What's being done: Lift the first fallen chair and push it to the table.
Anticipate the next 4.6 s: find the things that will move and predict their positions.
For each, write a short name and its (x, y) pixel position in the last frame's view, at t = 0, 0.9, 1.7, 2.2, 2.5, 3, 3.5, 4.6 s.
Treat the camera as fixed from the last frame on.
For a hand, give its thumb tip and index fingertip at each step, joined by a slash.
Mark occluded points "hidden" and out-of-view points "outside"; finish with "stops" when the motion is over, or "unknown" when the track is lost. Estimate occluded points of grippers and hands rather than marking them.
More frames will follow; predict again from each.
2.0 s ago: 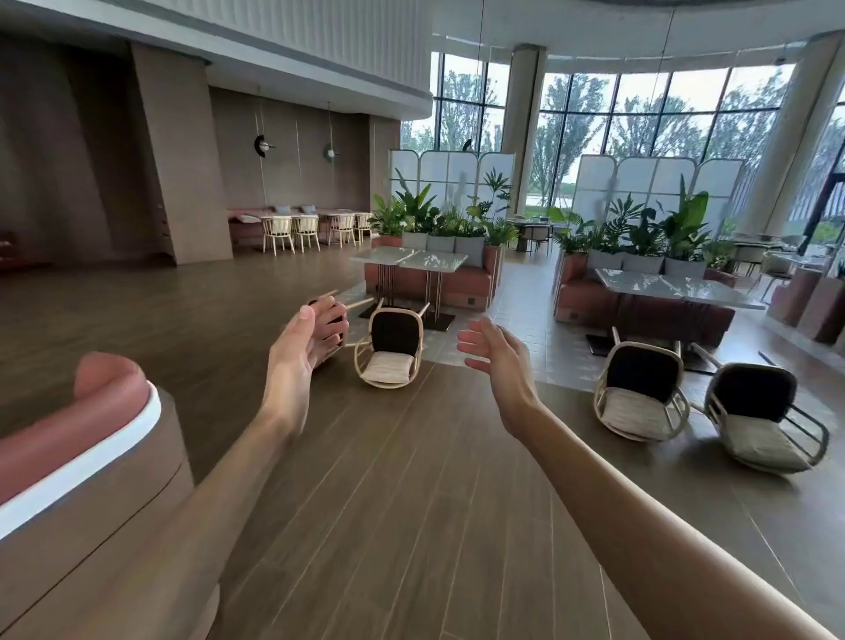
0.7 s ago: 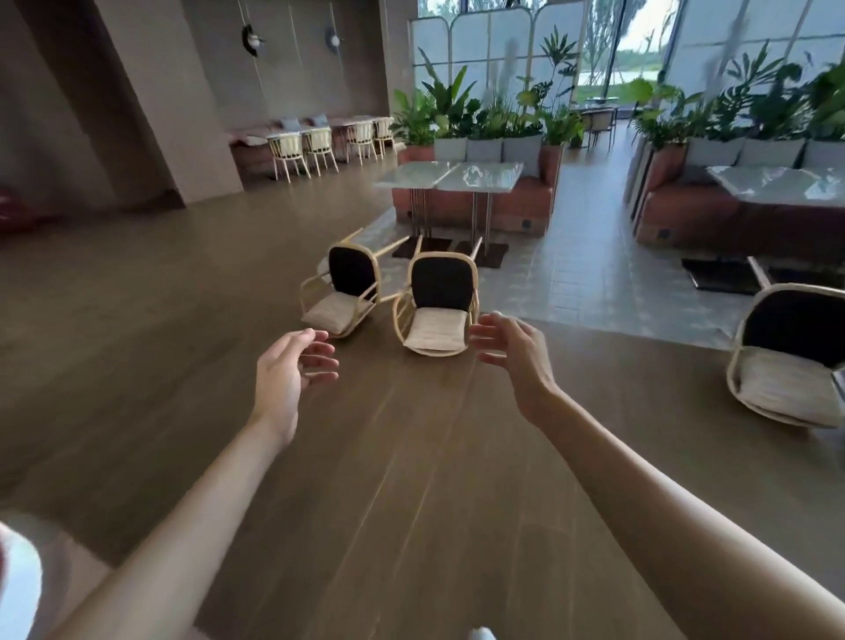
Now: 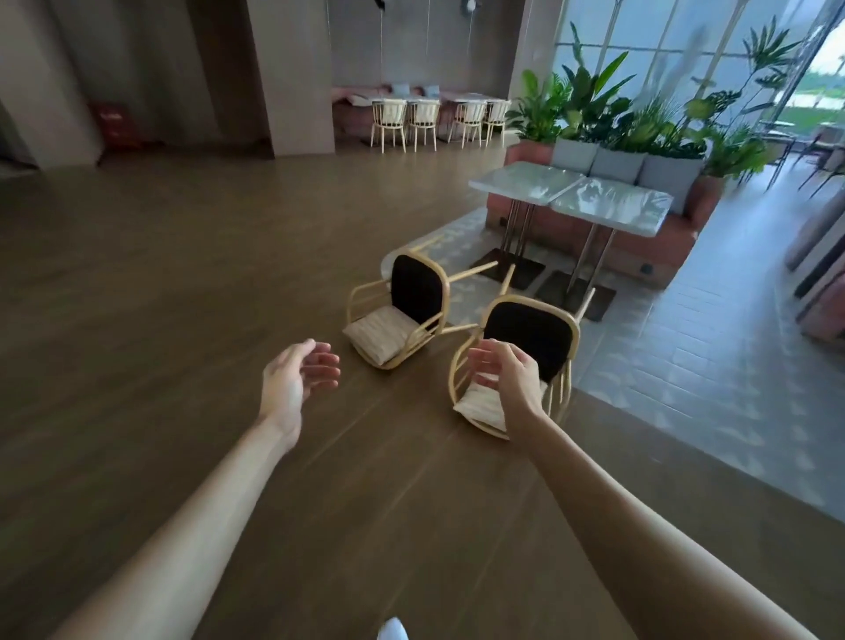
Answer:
wooden armchair with black seat and striped cushion: (403, 310) (403, 310) (403, 310) (403, 310) (403, 310) (391, 337) (403, 317) (453, 266)
left hand: (313, 345)/(332, 353) (342, 207)/(349, 213) (357, 229)/(358, 232) (365, 301)/(363, 315) (362, 332)/(355, 346) (359, 333)/(360, 349) (359, 309)/(360, 322) (419, 222)/(413, 232)
right hand: (490, 348)/(477, 350) (395, 214)/(390, 216) (383, 239)/(380, 240) (380, 305)/(378, 315) (376, 341)/(374, 356) (379, 350)/(378, 360) (384, 325)/(379, 336) (438, 231)/(438, 240)

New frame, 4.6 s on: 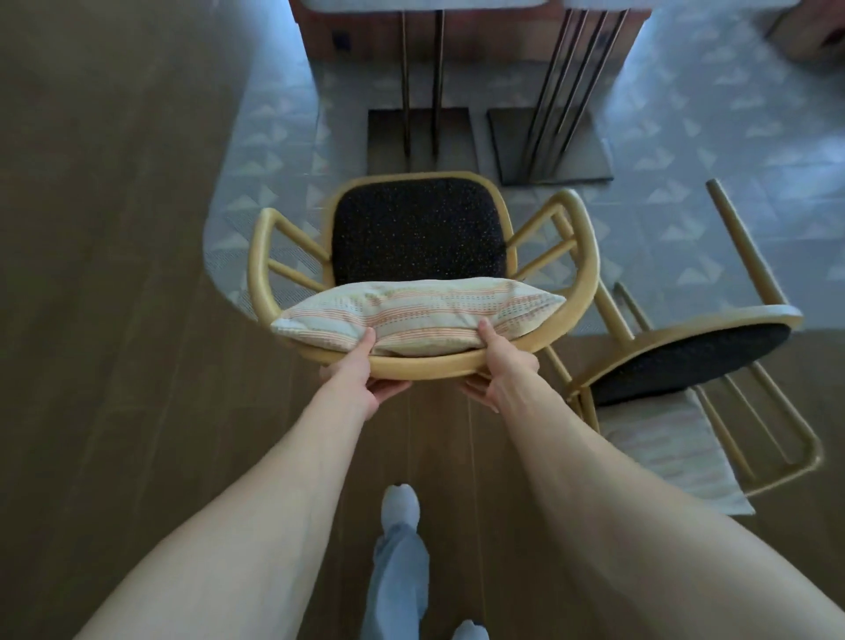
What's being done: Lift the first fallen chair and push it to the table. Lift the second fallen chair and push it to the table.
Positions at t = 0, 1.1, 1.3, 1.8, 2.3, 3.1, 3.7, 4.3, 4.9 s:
wooden armchair with black seat and striped cushion: (420, 271) (372, 259) stops
wooden armchair with black seat and striped cushion: (680, 389) (680, 389) (680, 389) (680, 389) (680, 389) (604, 433) (609, 420) (654, 409) (749, 288)
left hand: (385, 323)/(370, 346) (641, 297)/(643, 316) outside outside (773, 497)/(747, 525) (646, 509)/(636, 508) (647, 513)/(630, 512) (686, 506)/(665, 511) (786, 350)/(748, 382)
right hand: (469, 317)/(485, 346) (735, 318)/(721, 337) outside outside (844, 487)/(821, 499) (699, 496)/(679, 502) (698, 497)/(686, 500) (751, 492)/(742, 508) outside/(836, 383)

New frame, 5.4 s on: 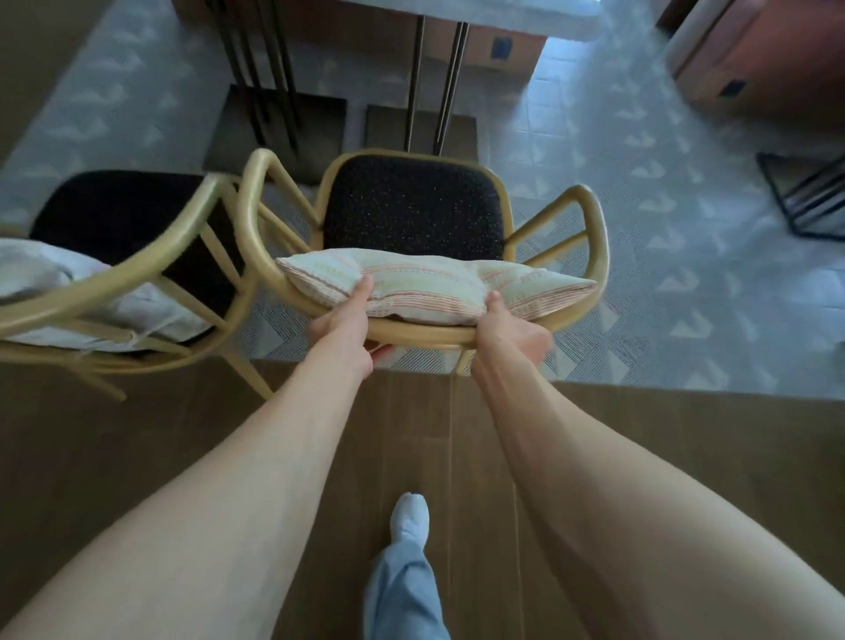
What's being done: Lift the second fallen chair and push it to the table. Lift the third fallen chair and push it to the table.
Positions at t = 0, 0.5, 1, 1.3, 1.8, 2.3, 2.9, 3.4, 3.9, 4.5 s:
wooden armchair with black seat and striped cushion: (420, 251) (433, 187) (516, 84) (516, 84) hidden hidden hidden hidden hidden hidden
left hand: (375, 273)/(350, 310) (378, 211)/(360, 245) (788, 55)/(783, 116) unknown
right hand: (495, 287)/(513, 327) (494, 233)/(511, 271) outside unknown

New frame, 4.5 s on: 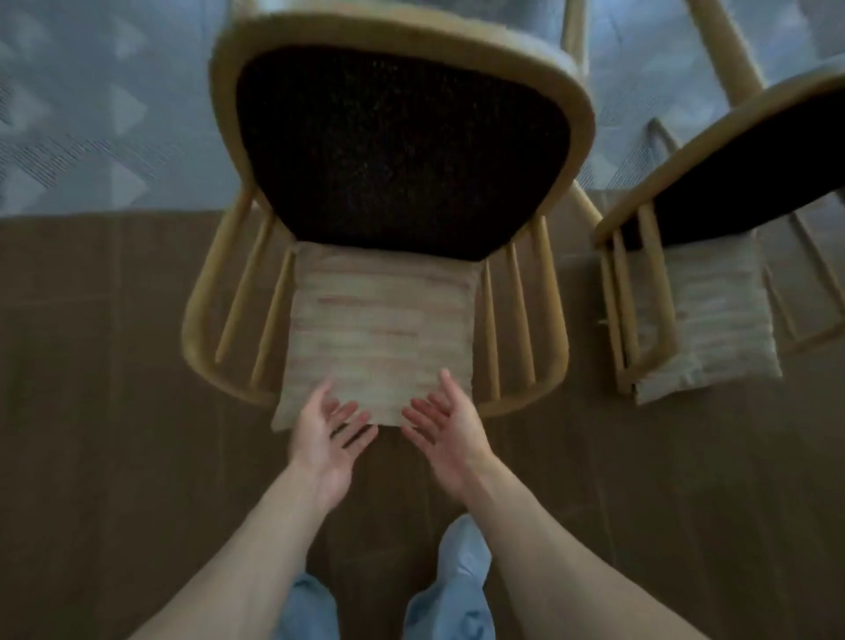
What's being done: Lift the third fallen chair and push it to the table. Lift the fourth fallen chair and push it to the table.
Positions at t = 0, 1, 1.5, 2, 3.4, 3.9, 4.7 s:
wooden armchair with black seat and striped cushion: (389, 244) (383, 286) (399, 255) (420, 113) outside outside outside
left hand: (339, 376)/(349, 392) (361, 406)/(346, 403) (380, 414)/(371, 410) (494, 261)/(456, 349) outside unknown
right hand: (435, 371)/(422, 390) (416, 400)/(412, 405) (460, 393)/(443, 409) (638, 244)/(620, 331) outside unknown

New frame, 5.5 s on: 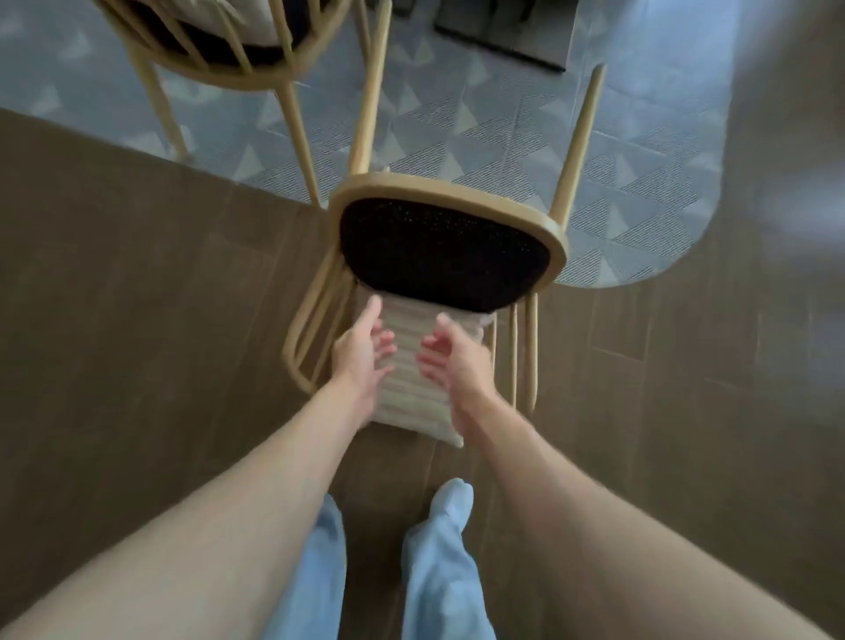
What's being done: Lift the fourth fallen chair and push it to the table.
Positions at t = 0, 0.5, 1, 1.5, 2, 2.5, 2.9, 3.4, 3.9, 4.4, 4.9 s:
wooden armchair with black seat and striped cushion: (433, 293) (433, 293) (406, 345) (402, 358) (408, 362) (444, 244) (468, 61) outside outside outside hidden
left hand: (379, 300)/(391, 324) (364, 405)/(365, 425) (376, 398)/(378, 406) (374, 405)/(373, 403) (378, 403)/(374, 404) (381, 354)/(373, 375) (406, 168)/(380, 219) outside/(425, 48) outside outside unknown
right hand: (435, 319)/(422, 337) (396, 404)/(384, 425) (418, 403)/(402, 406) (420, 412)/(411, 412) (433, 406)/(421, 412) (466, 357)/(457, 395) (507, 191)/(498, 248) (560, 36)/(560, 134) outside outside unknown

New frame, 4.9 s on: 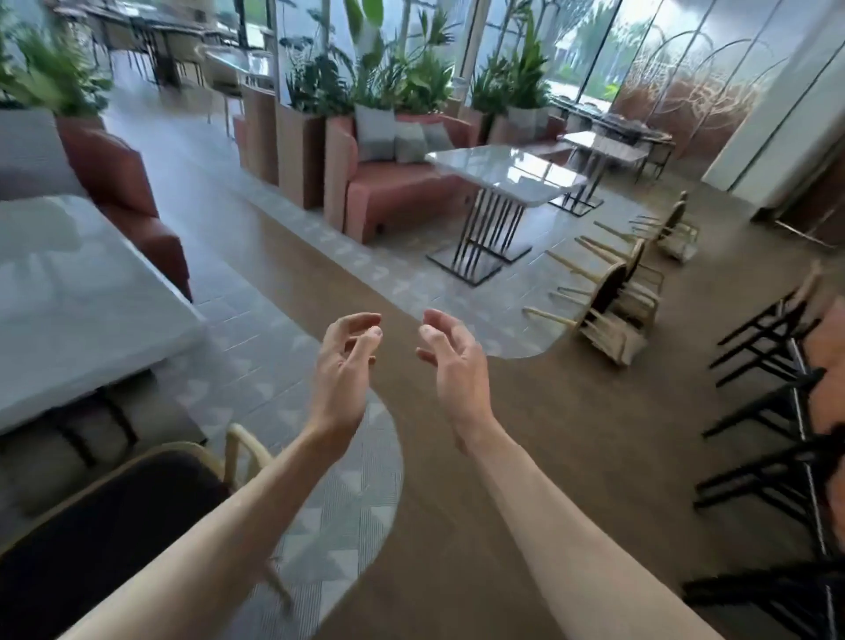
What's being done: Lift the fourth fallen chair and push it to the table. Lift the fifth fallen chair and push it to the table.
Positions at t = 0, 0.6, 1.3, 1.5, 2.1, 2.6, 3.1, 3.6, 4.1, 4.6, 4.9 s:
left hand: (373, 328)/(384, 318) (634, 291)/(642, 286) (663, 245)/(670, 244) (689, 242)/(694, 244) (717, 243)/(721, 242) (699, 242)/(703, 242) (669, 241)/(671, 241) (662, 282)/(663, 283) (657, 305)/(653, 315) (635, 335)/(634, 350) (628, 345)/(624, 355)
right hand: (426, 327)/(422, 311) (725, 305)/(710, 294) (733, 256)/(729, 248) (754, 255)/(748, 247) (754, 245)/(747, 242) (727, 240)/(723, 239) (691, 243)/(686, 244) (676, 273)/(674, 274) (667, 299)/(664, 304) (641, 331)/(639, 344) (635, 341)/(628, 349)

